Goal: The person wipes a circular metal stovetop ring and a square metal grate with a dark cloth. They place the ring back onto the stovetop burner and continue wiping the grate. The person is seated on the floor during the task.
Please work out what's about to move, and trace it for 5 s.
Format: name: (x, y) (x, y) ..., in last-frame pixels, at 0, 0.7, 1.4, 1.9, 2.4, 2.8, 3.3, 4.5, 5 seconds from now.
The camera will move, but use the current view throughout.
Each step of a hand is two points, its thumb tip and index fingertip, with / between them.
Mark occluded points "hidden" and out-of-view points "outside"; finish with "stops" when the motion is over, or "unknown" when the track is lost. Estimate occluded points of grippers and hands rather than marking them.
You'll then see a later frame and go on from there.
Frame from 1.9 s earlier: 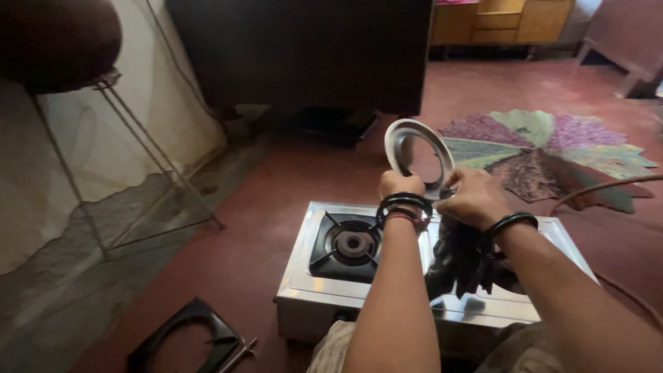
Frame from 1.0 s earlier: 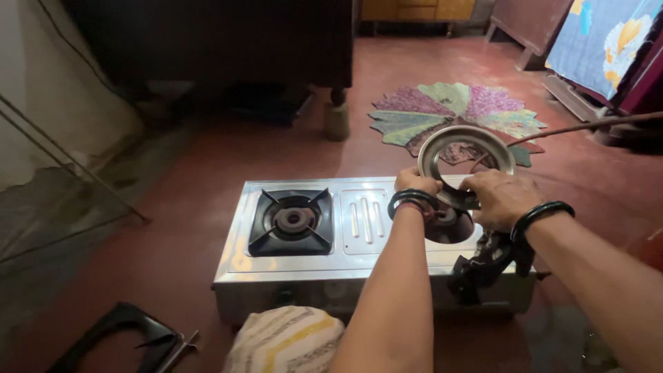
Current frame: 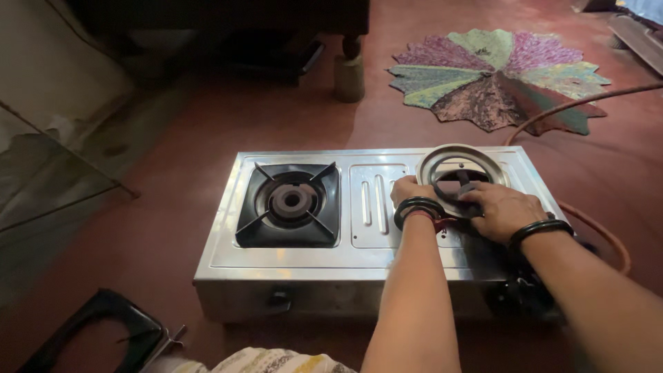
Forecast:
round steel burner ring: (462, 182) (466, 193) (465, 200) (477, 201) (480, 208) (480, 208) (480, 208) (478, 198) (474, 199)
dark patterned cloth: (520, 280) (522, 284) (528, 289) (531, 270) (465, 221) (413, 199) (374, 218) (365, 216) (365, 216)
left hand: (423, 191)/(425, 189) (422, 191)/(415, 185) (433, 201)/(423, 191) (472, 213)/(443, 199) (467, 181)/(458, 184) (414, 151)/(400, 155) (404, 175)/(391, 160) (448, 206)/(443, 188) (448, 197)/(441, 175)
right hand: (478, 222)/(463, 198) (485, 233)/(481, 204) (490, 233)/(508, 216) (504, 211)/(527, 203) (470, 145)/(470, 154) (464, 160)/(467, 168) (464, 240)/(460, 223) (470, 220)/(483, 170) (457, 203)/(457, 158)

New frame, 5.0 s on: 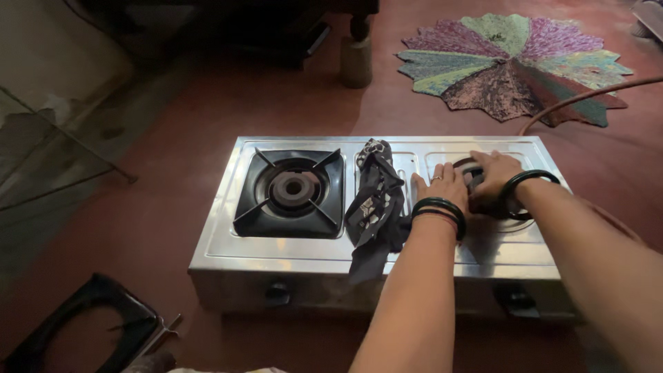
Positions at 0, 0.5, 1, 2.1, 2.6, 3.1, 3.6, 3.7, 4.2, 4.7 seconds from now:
left hand: (461, 191)/(455, 168) (475, 222)/(452, 182) (491, 228)/(456, 173) (485, 236)/(444, 176) (488, 234)/(440, 173) (476, 224)/(444, 170) (468, 213)/(450, 170) (462, 215)/(451, 171) (466, 217)/(449, 173) (490, 234)/(454, 183)
right hand: (470, 198)/(472, 151) (473, 191)/(479, 157) (494, 178)/(505, 165) (510, 222)/(537, 194) (528, 213)/(539, 196) (496, 165)/(515, 156) (455, 172)/(460, 157) (452, 179)/(446, 164) (442, 163)/(449, 154) (492, 162)/(504, 160)

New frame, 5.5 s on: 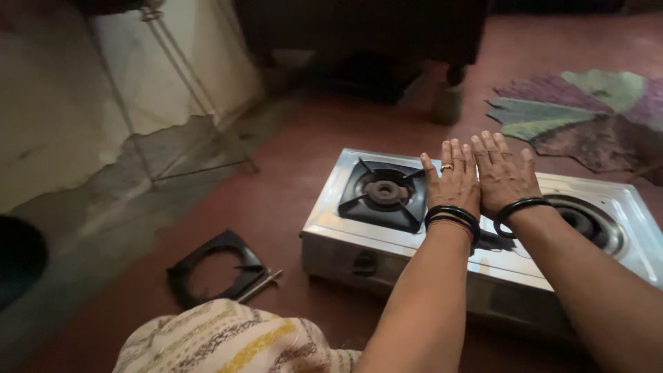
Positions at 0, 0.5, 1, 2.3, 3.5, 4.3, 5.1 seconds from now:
square black metal grate: (215, 271) (215, 271) (215, 271) (215, 271) (244, 256) (234, 245) (242, 211)
left hand: (471, 186)/(465, 144) (394, 193)/(375, 145) (303, 199)/(288, 163) (239, 274)/(213, 244) (256, 291)/(238, 272) (235, 276)/(233, 263) (239, 250)/(246, 244)
right hand: (478, 178)/(476, 138) (393, 179)/(385, 140) (308, 204)/(295, 156) (238, 278)/(221, 239) (258, 290)/(249, 272) (255, 272)/(243, 263) (272, 242)/(260, 236)

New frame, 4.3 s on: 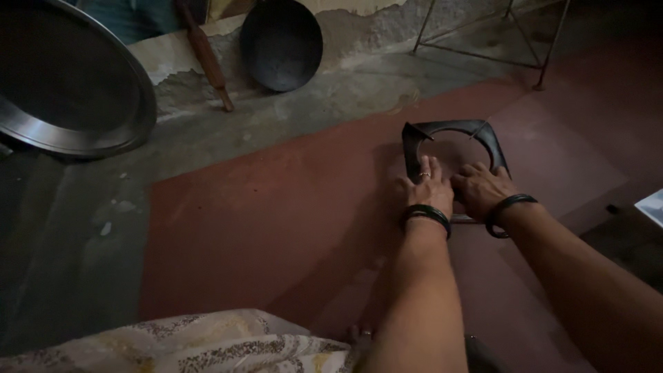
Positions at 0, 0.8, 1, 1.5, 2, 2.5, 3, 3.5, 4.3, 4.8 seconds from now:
square black metal grate: (454, 160) (511, 132) (529, 132) (601, 132) outside outside outside hidden hidden outside
left hand: (441, 193)/(441, 178) (476, 174)/(485, 172) (489, 173)/(496, 174) (528, 176)/(537, 172) (599, 158)/(616, 148) outside outside outside unknown
right hand: (463, 203)/(453, 185) (519, 190)/(504, 173) (536, 196)/(522, 174) (572, 200)/(561, 182) (662, 195)/(646, 147) outside outside outside outside outside

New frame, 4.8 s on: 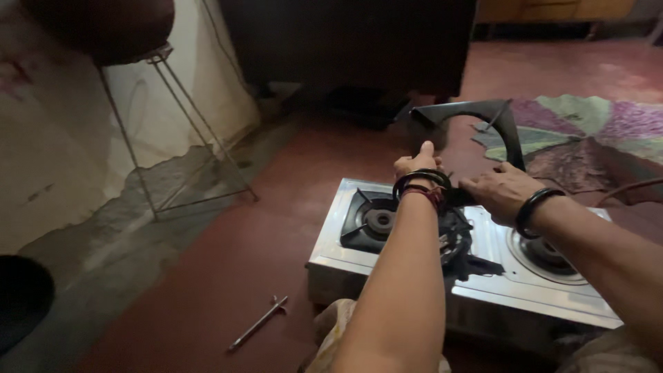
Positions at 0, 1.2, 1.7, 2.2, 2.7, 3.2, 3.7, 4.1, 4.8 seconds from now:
dark patterned cloth: (459, 247) (455, 269) (472, 257) (486, 219) (590, 201) (578, 196) (563, 171) (580, 202) (623, 150)
square black metal grate: (465, 150) (434, 141) (445, 132) (449, 133) (572, 97) (547, 98) (528, 123) (521, 130) (517, 131)
left hand: (429, 142)/(428, 157) (408, 134)/(414, 151) (419, 128)/(428, 148) (426, 124)/(433, 147) (558, 75)/(523, 131) (532, 76)/(523, 126) (481, 114)/(510, 150) (475, 123)/(494, 152) (465, 121)/(496, 142)
right hand: (492, 203)/(471, 189) (421, 239)/(427, 234) (454, 217)/(467, 212) (516, 180)/(514, 178) (605, 74)/(578, 84) (585, 108)/(593, 92) (558, 128)/(539, 145) (572, 183)/(572, 175) outside

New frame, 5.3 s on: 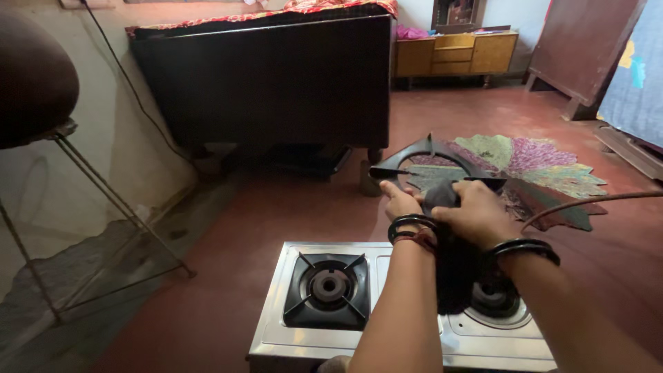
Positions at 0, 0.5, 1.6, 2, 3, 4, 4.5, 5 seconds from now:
dark patterned cloth: (454, 243) (457, 246) (465, 247) (460, 248) (466, 261) (468, 265) (467, 268) (467, 259)
square black metal grate: (435, 178) (420, 185) (420, 171) (433, 162) (438, 173) (429, 173) (428, 170) (430, 165)
left hand: (381, 183)/(412, 193) (378, 185)/(407, 192) (386, 160)/(413, 176) (410, 151)/(433, 176) (414, 155)/(439, 179) (407, 153)/(434, 175) (400, 153)/(428, 174) (405, 152)/(434, 175)
right hand: (440, 216)/(450, 200) (452, 206)/(463, 185) (452, 194)/(458, 185) (445, 191)/(473, 188) (453, 203)/(477, 187) (452, 205)/(480, 194) (449, 204)/(477, 195) (449, 194)/(470, 193)

